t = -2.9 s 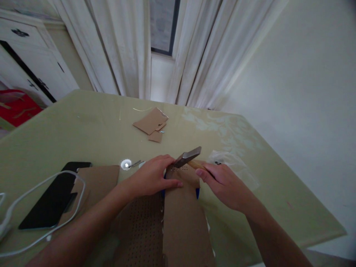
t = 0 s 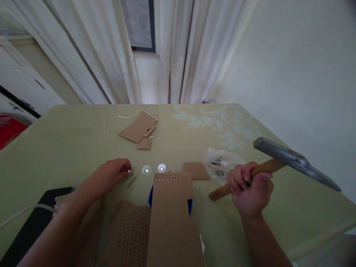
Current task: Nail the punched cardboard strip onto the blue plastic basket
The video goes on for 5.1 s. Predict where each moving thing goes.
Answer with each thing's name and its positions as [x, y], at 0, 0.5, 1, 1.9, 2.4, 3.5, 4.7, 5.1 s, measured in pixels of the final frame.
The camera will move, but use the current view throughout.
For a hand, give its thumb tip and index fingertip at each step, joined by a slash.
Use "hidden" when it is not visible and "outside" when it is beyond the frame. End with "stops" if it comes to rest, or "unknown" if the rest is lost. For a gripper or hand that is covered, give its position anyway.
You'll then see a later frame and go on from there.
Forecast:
hammer with wooden handle: [270, 167] [269, 167] [269, 167] [266, 167] [260, 171] [258, 174] stops
thin metal nail: hidden [126, 180] [126, 180] [168, 172] [173, 176] stops
left hand: [127, 174]/[128, 173] [125, 174]/[125, 175] [125, 174]/[124, 176] [165, 172]/[165, 173] [170, 171]/[175, 174] [167, 171]/[172, 176] [169, 174]/[172, 178] [171, 175]/[170, 178]
right hand: [268, 171]/[246, 181] [268, 172]/[245, 182] [269, 173]/[245, 182] [265, 174]/[244, 183] [256, 177]/[238, 185] [254, 181]/[237, 187] [254, 180]/[237, 188] [251, 180]/[235, 187]

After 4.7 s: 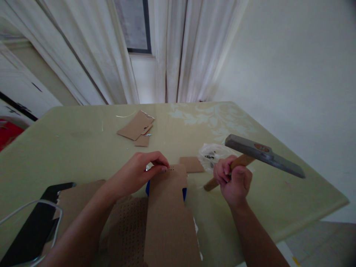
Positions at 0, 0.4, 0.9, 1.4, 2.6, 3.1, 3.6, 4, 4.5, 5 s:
hammer with wooden handle: [243, 160] [241, 161] [197, 165] [190, 162] [189, 156] [188, 159] [184, 165] [183, 166] [182, 168] [172, 169]
left hand: [164, 166]/[167, 170] [166, 167]/[166, 170] [167, 168]/[167, 171] [167, 169]/[166, 172] [169, 170]/[168, 173] [169, 171]/[167, 173] [170, 175]/[167, 174] [173, 183]/[168, 174] stops
right hand: [238, 165]/[226, 175] [236, 166]/[224, 175] [196, 168]/[209, 183] [190, 166]/[207, 180] [187, 160]/[203, 175] [187, 163]/[202, 177] [185, 169]/[198, 182] [185, 170]/[196, 182] [183, 171]/[194, 183] [177, 172]/[189, 184]

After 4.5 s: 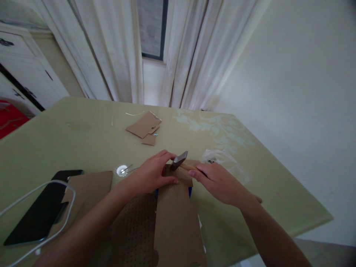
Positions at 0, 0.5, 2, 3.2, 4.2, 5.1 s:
hammer with wooden handle: [189, 168] [180, 168] [219, 158] [242, 164] stops
thin metal nail: hidden hidden hidden [132, 166] hidden [142, 156]
left hand: [176, 180]/[176, 164] [176, 179]/[168, 172] [177, 177]/[175, 165] [171, 165]/[167, 172] [154, 153]/[151, 156] [142, 159]/[139, 159]
right hand: [189, 170]/[198, 182] [184, 170]/[194, 183] [219, 159]/[213, 174] [240, 167]/[225, 178] stops

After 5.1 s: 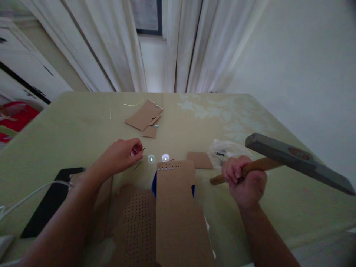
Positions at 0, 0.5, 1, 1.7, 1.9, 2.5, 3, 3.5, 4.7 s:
hammer with wooden handle: [261, 165] [261, 164] [262, 164] [263, 164] [263, 164] [263, 164] [264, 164] [259, 157] [207, 159]
thin metal nail: [141, 151] [177, 163] [177, 165] [177, 165] [176, 163] [176, 164] [177, 165] stops
left hand: [142, 153]/[140, 153] [174, 162]/[176, 164] [174, 163]/[176, 166] [174, 163]/[175, 165] [174, 163]/[174, 164] [174, 163]/[175, 166] [174, 164]/[175, 167] [176, 165]/[177, 168] [176, 164]/[177, 169]
right hand: [257, 170]/[237, 179] [258, 172]/[237, 179] [259, 171]/[238, 179] [259, 171]/[239, 180] [259, 171]/[239, 180] [259, 171]/[239, 179] [260, 171]/[238, 179] [254, 162]/[237, 166] [206, 166]/[221, 180]

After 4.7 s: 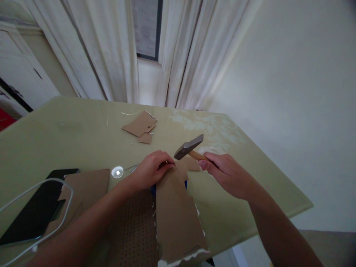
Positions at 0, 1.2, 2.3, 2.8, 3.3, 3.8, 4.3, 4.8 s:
hammer with wooden handle: [196, 156] [191, 160] [225, 152] [239, 158] [225, 156] [217, 144] [256, 159] [216, 153]
left hand: [171, 164]/[172, 168] [175, 179]/[173, 166] [175, 175]/[171, 166] [172, 165]/[170, 167] [165, 166]/[163, 168] stops
right hand: [196, 160]/[207, 172] [190, 164]/[200, 175] [222, 154]/[214, 163] [215, 158]/[214, 171] [205, 157]/[205, 172] [202, 154]/[203, 169] [225, 152]/[223, 173] [201, 172]/[206, 190]

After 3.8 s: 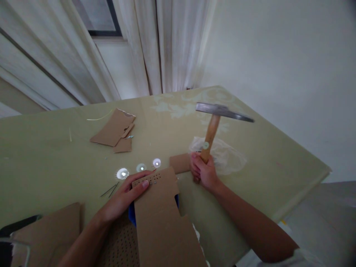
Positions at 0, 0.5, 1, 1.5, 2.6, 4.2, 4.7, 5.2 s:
hammer with wooden handle: [211, 133] [266, 150] [209, 150] [212, 131] [231, 134] [221, 155] [218, 158] [225, 160]
thin metal nail: [108, 191] [108, 191] [108, 191] [108, 191] [108, 191] [108, 191] [108, 191] [113, 183]
left hand: [148, 179]/[152, 174] [149, 178]/[151, 174] [149, 178]/[153, 174] [149, 178]/[152, 175] [148, 178]/[151, 172] [145, 168]/[155, 166] [110, 182]/[108, 183] [114, 182]/[110, 184]
right hand: [193, 152]/[199, 168] [221, 148]/[223, 173] [188, 191]/[202, 203] [199, 153]/[213, 171] [200, 152]/[207, 170] [220, 174]/[218, 183] [206, 171]/[211, 178] [212, 170]/[211, 178]

